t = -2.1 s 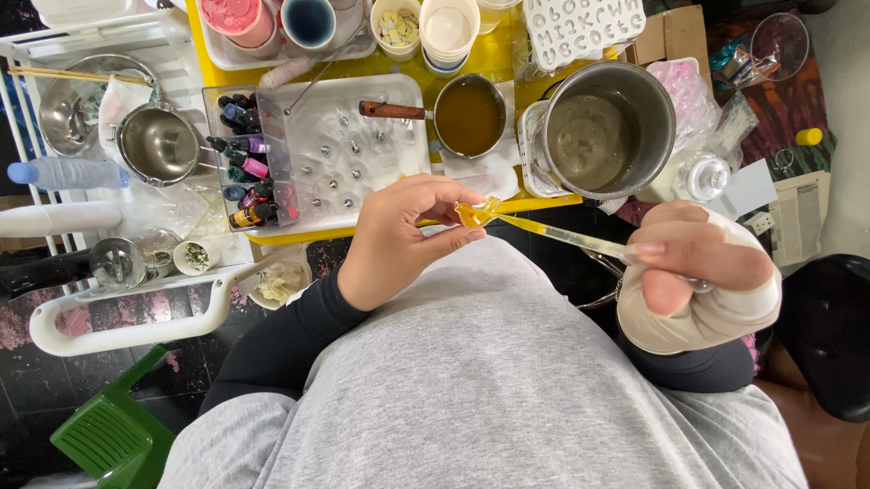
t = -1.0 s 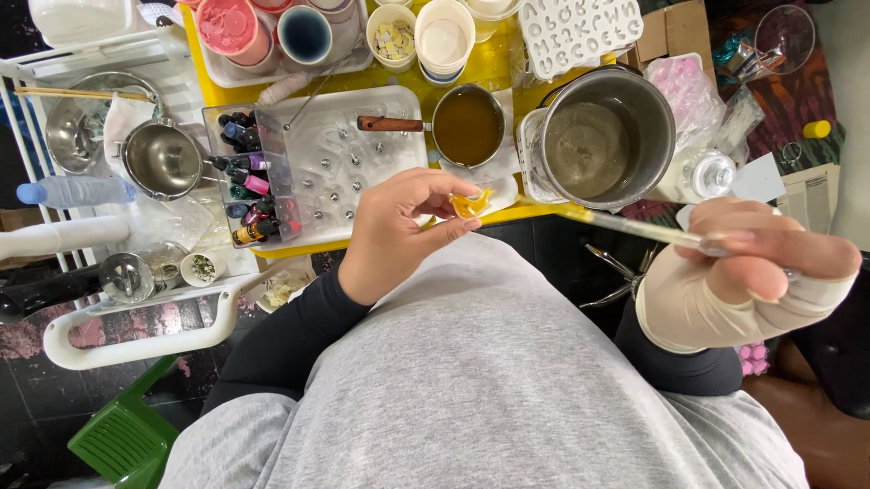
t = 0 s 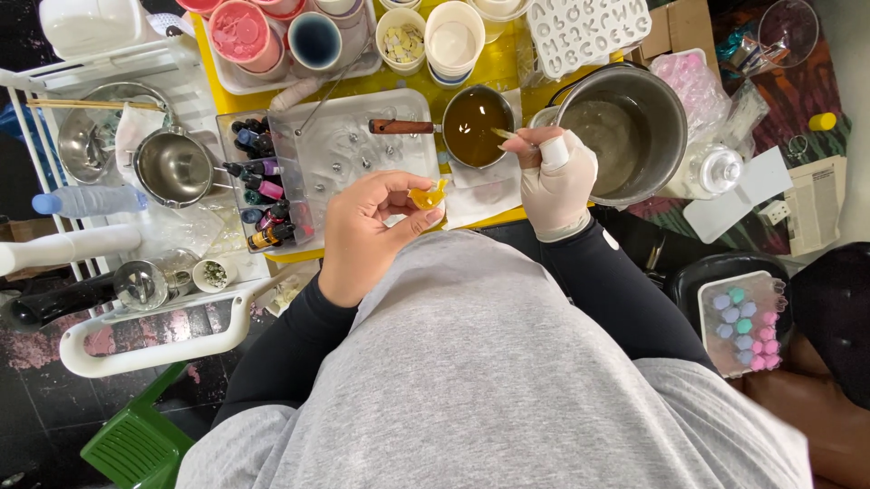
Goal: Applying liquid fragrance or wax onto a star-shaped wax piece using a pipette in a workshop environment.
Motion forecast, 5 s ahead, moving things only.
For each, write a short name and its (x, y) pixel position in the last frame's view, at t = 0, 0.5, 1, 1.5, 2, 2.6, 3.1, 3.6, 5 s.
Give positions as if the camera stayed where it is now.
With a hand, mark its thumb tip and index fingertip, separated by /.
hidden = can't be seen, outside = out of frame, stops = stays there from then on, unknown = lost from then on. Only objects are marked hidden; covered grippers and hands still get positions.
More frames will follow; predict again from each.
small yellow star-shaped wax piece: (427, 197) (435, 196) (440, 197) (437, 197) (438, 199) (438, 197) (435, 189) (456, 170) (469, 218)
clear plastic pipette: (527, 141) (502, 172) (501, 183) (497, 181) (497, 180) (495, 181) (509, 181) (558, 177) (581, 210)
left hand: (436, 214)/(430, 185) (441, 213)/(435, 186) (448, 215)/(444, 187) (444, 214)/(441, 186) (445, 216)/(441, 188) (444, 215)/(439, 185) (442, 207)/(439, 180) (462, 187)/(456, 159) (470, 237)/(470, 203)
right hand: (511, 138)/(525, 138) (498, 197)/(515, 189) (498, 195)/(509, 195) (492, 190)/(500, 186) (488, 189)/(497, 184) (483, 194)/(500, 182) (505, 204)/(523, 209) (569, 204)/(585, 205) (647, 192)/(657, 208)

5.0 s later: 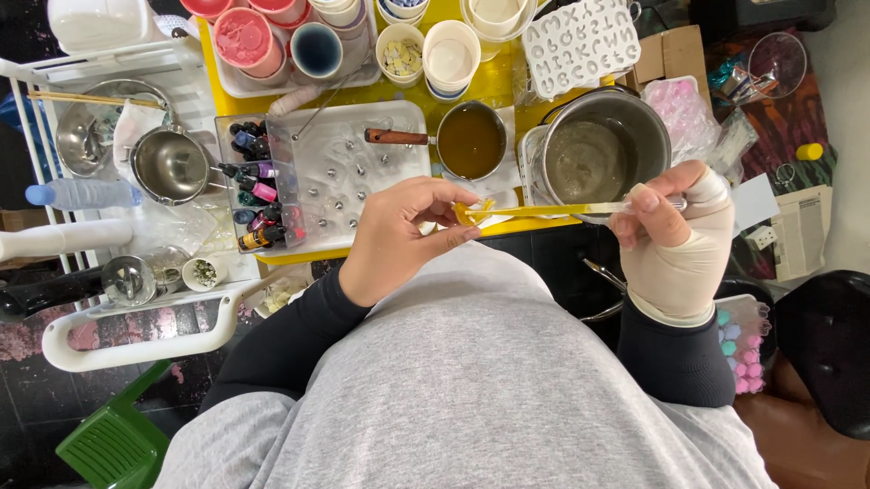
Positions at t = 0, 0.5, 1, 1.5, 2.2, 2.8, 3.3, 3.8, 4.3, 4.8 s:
clear plastic pipette: (582, 209) (585, 214) (586, 217) (586, 215) (599, 220) (603, 213) stops
right hand: (646, 193)/(655, 209) (637, 203)/(653, 215) (630, 204)/(650, 219) (626, 202)/(646, 217) (642, 207)/(665, 228) (653, 198)/(680, 209) (654, 195)/(682, 208) (651, 196)/(682, 210) (654, 196)/(679, 203) (659, 195)/(689, 206)

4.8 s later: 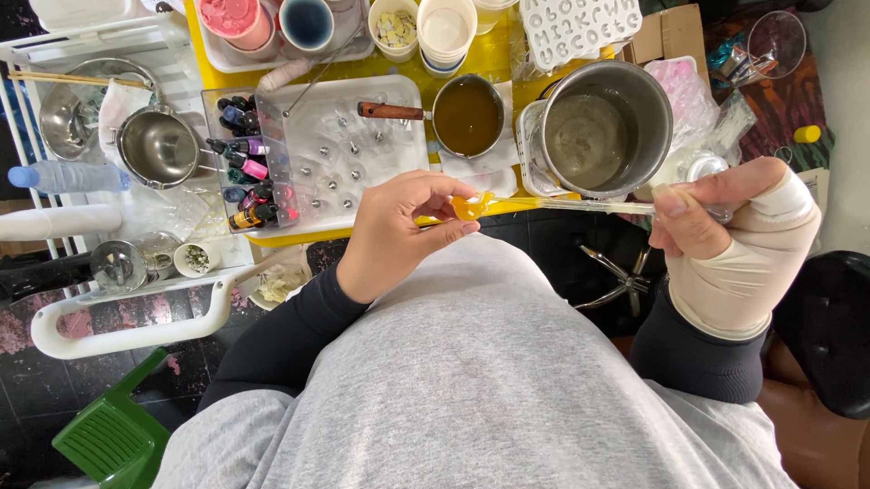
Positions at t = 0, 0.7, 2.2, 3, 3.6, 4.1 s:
small yellow star-shaped wax piece: (470, 206) (470, 207) (455, 193) (414, 182) stops
clear plastic pipette: (610, 206) (617, 211) (644, 180) (499, 164) (496, 167) (494, 171)
left hand: (473, 226)/(471, 193) (472, 226)/(470, 194) (458, 213)/(456, 180) (422, 203)/(415, 169) stops
right hand: (668, 190)/(698, 202) (672, 192)/(702, 211) (714, 184)/(719, 201) (497, 185)/(507, 181) (491, 186)/(495, 179) (492, 189)/(492, 181)

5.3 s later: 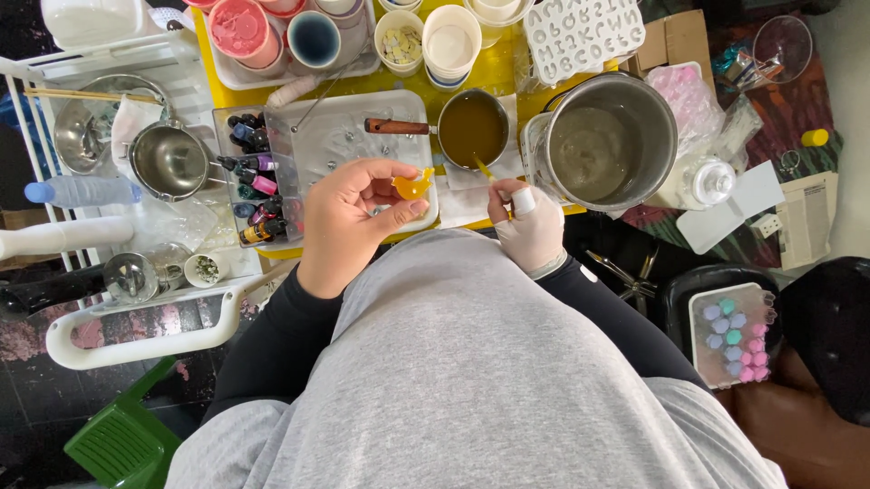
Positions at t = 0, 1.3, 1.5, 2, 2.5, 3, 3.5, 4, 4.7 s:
small yellow star-shaped wax piece: (412, 185) (472, 184) (478, 193) (480, 207) (479, 207) stops
clear plastic pipette: (493, 183) (605, 150) (617, 164) (598, 186) (598, 196) (593, 196) (590, 196) (582, 195) (582, 194)
left hand: (422, 206)/(414, 174) (477, 205)/(474, 176) (482, 213)/(482, 181) (481, 224)/(482, 193) stops
right hand: (492, 193)/(498, 186) (701, 145)/(659, 146) (723, 146)/(672, 147) (697, 180)/(665, 175) (693, 207)/(669, 190) (679, 210)/(664, 193) (673, 209)/(662, 193) (666, 208)/(653, 192) (663, 205)/(653, 190)

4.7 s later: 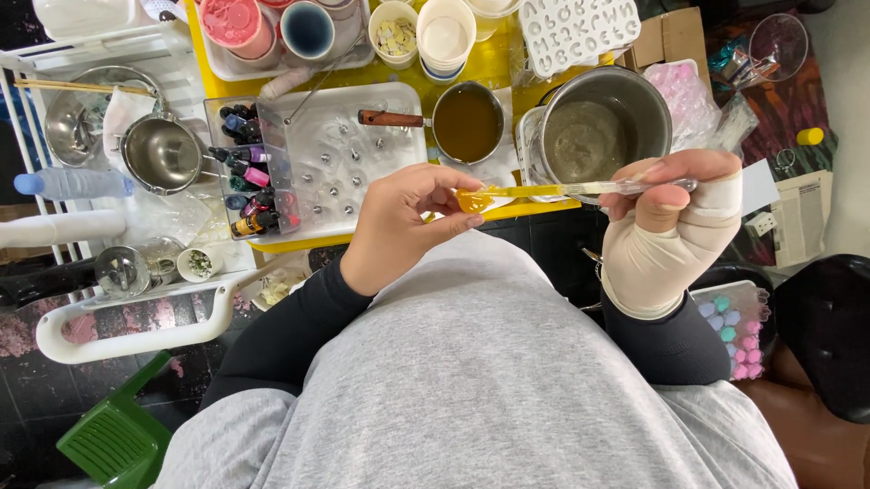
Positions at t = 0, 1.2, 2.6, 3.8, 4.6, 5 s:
clear plastic pipette: (585, 189) (598, 198) (608, 194) stops
right hand: (667, 200)/(656, 185) (684, 213)/(672, 196) (698, 211)/(687, 195) (696, 215)/(694, 194) stops

